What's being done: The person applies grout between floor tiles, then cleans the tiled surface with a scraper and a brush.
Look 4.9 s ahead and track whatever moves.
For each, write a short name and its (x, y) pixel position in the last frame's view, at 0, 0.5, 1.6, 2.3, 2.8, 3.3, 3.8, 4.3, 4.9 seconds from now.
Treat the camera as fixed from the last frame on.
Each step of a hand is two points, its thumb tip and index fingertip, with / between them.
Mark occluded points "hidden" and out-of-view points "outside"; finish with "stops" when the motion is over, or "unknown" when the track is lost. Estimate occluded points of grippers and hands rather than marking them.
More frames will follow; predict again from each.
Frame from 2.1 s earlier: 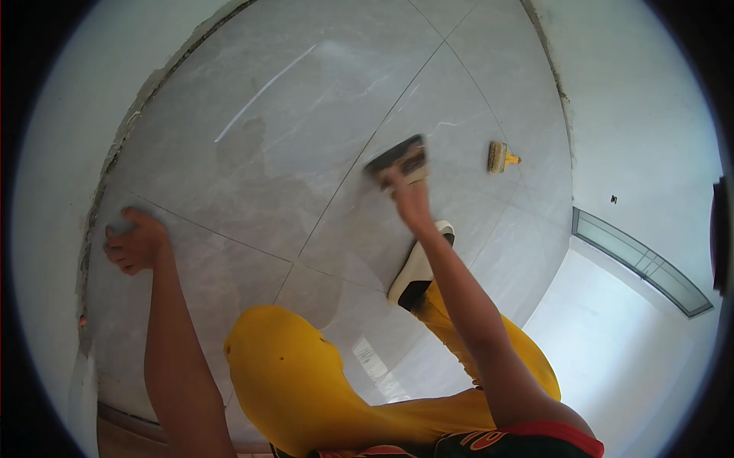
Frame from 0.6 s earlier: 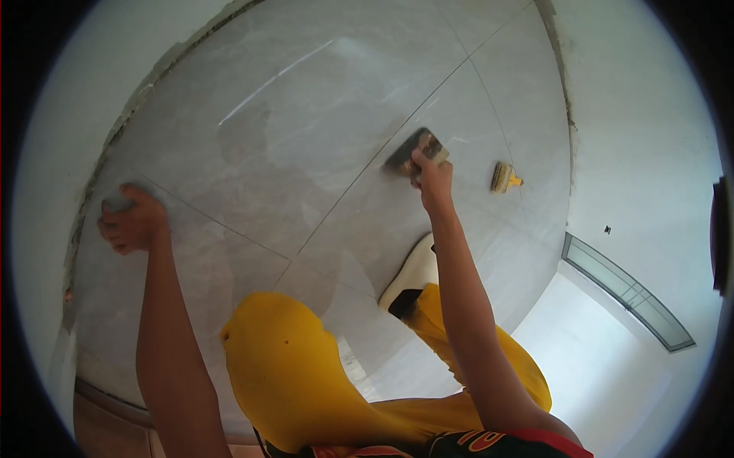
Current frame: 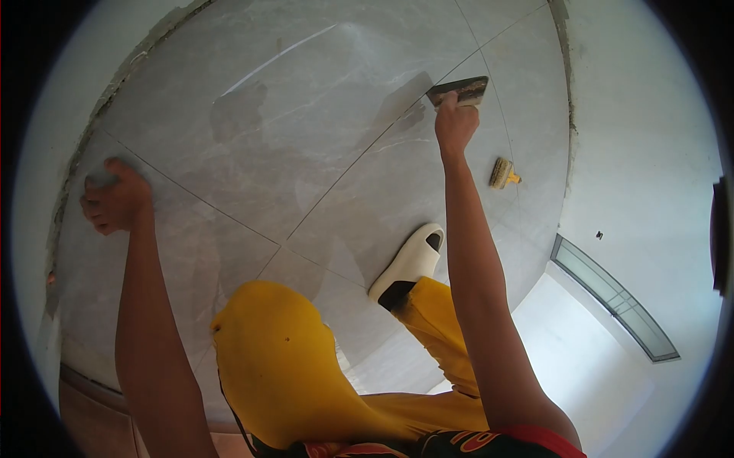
wide dark scraper with wooden handle: (459, 94) (426, 146) (388, 94) (416, 180) (422, 121) (436, 153) (390, 181) (356, 213) (298, 255)
right hand: (449, 92)/(445, 105) (414, 149)/(408, 152) (423, 87)/(408, 92) (426, 178)/(425, 175) (431, 120)/(431, 118) (440, 147)/(439, 145) (393, 180)/(390, 179) (355, 214)/(354, 218) (301, 257)/(300, 270)

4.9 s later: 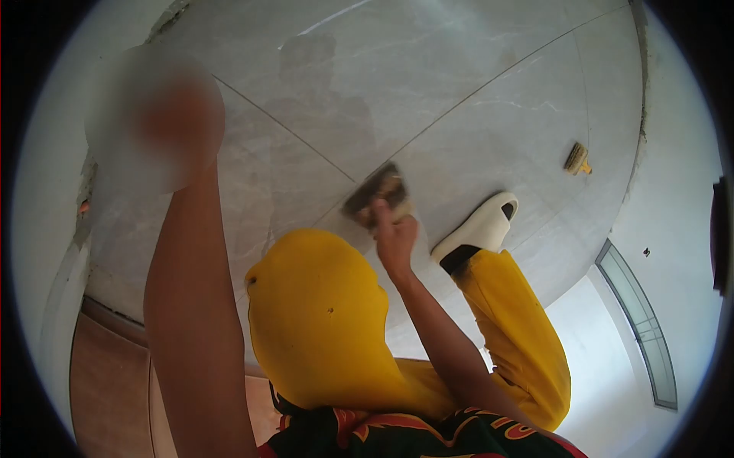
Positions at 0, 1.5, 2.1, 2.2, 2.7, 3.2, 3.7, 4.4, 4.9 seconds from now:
wide dark scraper with wooden handle: (378, 197) (381, 208) (343, 173) (334, 162) (188, 188) (150, 134) (173, 80) (202, 43) (207, 8)
left hand: (171, 74)/(139, 101) (173, 79)/(140, 104) (182, 77)/(140, 94) (193, 89)/(155, 92) (191, 186)/(183, 173) (137, 150)/(137, 135) (171, 80)/(168, 71) (183, 49)/(184, 39) (232, 11)/(229, 2)
right hand: (382, 200)/(377, 213) (368, 218)/(366, 227) (351, 191)/(358, 185) (340, 178)/(347, 173) (304, 206)/(288, 182) (433, 131)/(446, 104) (426, 137)/(443, 108) stops

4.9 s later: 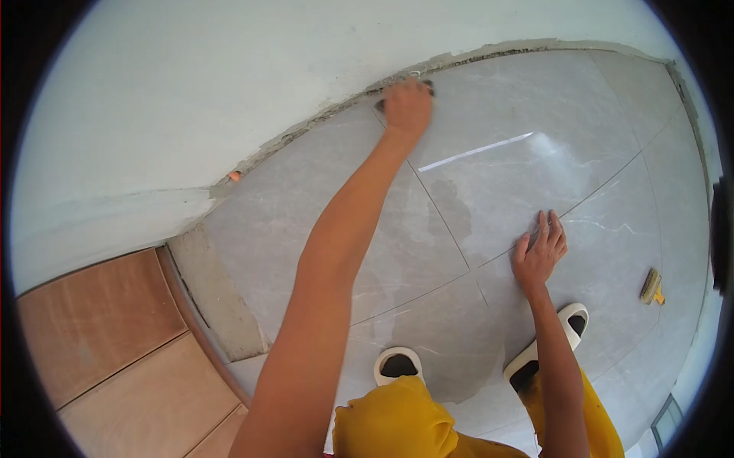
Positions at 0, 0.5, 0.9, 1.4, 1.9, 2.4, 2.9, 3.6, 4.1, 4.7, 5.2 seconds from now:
wide dark scraper with wooden handle: (406, 95) (328, 153) (332, 140) (275, 188) (261, 191) (257, 203) (315, 153) (382, 169) (480, 172) (505, 120) (469, 110)
left hand: (421, 105)/(420, 98) (316, 153)/(314, 144) (330, 148)/(332, 140) (263, 194)/(256, 194) (267, 198)/(262, 198) (263, 194)/(253, 192) (329, 141)/(311, 144) (375, 161)/(364, 155) (335, 209)/(310, 188) (273, 205)/(248, 195) (281, 255)/(254, 242)
right hand: (529, 237)/(545, 212) (531, 235)/(544, 210) (531, 234)/(544, 210) (529, 236)/(542, 212) (527, 237)/(540, 213) (528, 237)/(540, 213) (530, 238)/(543, 213) (524, 234)/(540, 211) (486, 170)/(491, 174) (501, 115)/(514, 108) (459, 108)/(473, 109)

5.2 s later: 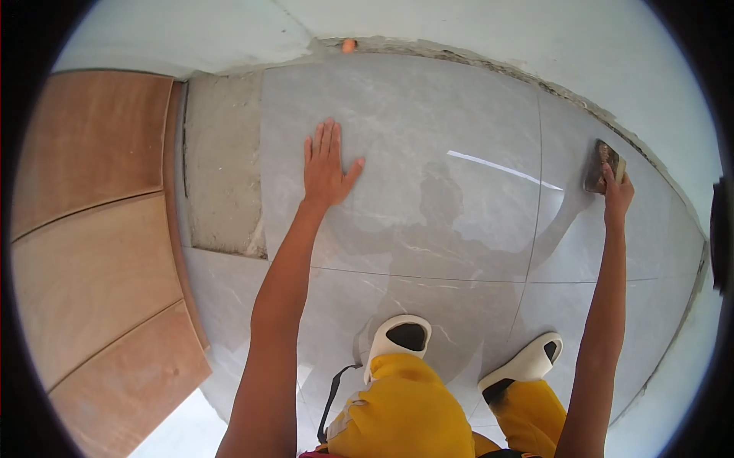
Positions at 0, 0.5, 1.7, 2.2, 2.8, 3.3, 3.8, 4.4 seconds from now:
wide dark scraper with wooden handle: (604, 167) (396, 169) (368, 117) (338, 96) (287, 82) (419, 202) (393, 254) (379, 237)
left hand: (363, 160)/(337, 127) (397, 185)/(382, 162) (362, 125)/(372, 114) (321, 104)/(333, 92) (275, 96)/(292, 78) (405, 204)/(407, 188) (375, 243)/(385, 224) (372, 238)/(365, 236)
right hand: (603, 161)/(604, 168) (397, 188)/(404, 182) unknown

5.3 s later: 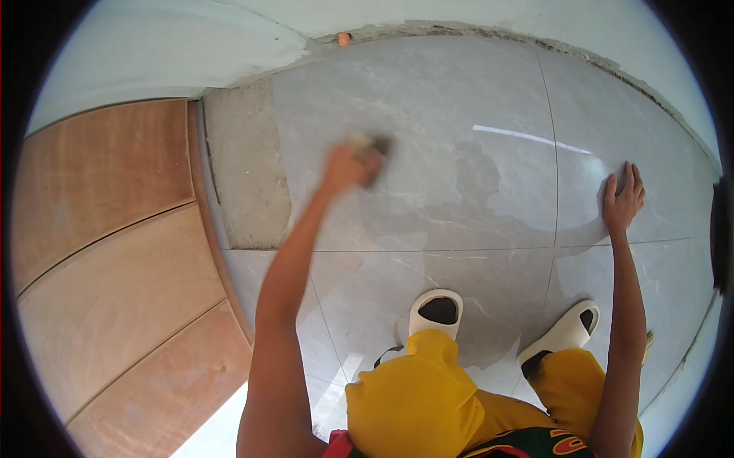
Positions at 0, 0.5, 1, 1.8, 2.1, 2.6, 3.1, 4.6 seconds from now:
wide dark scraper with wooden handle: (369, 158) (432, 163) (519, 208) (555, 150) (527, 112) (469, 96) (291, 155) (343, 253)
left hand: (372, 158)/(363, 150) (433, 160)/(423, 149) (515, 221)/(512, 202) (320, 210)/(297, 194) (321, 246)/(297, 229) (319, 245)/(295, 227) (314, 245)/(296, 228) (287, 255)/(276, 250)
right hand: (615, 175)/(629, 160) (614, 174)/(629, 160) (610, 180)/(626, 162) (561, 154)/(579, 140) (519, 114)/(544, 96) (452, 109)/(466, 88) (308, 152)/(299, 135) (343, 265)/(339, 244)

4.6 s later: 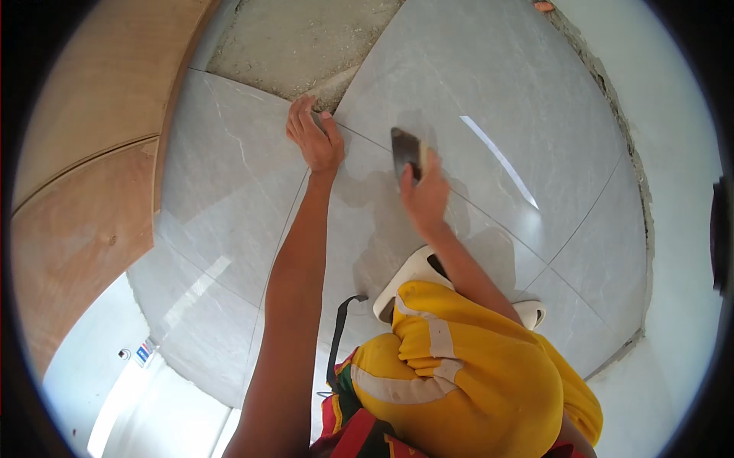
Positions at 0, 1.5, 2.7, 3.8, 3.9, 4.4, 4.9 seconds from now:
wide dark scraper with wooden handle: (408, 157) (264, 151) (294, 139) (497, 160) (420, 163) (344, 149) (390, 216)
left hand: (322, 112)/(310, 97) (259, 166)/(253, 151) (271, 145)/(274, 131) (322, 173)/(306, 142) (277, 170)/(250, 153) (257, 179)/(237, 166) (259, 178)/(238, 165)
right hand: (396, 169)/(411, 144) (490, 199)/(490, 188) (497, 202)/(500, 197) (496, 172)/(501, 157) (425, 183)/(424, 163) (335, 174)/(336, 159) (396, 223)/(397, 213)

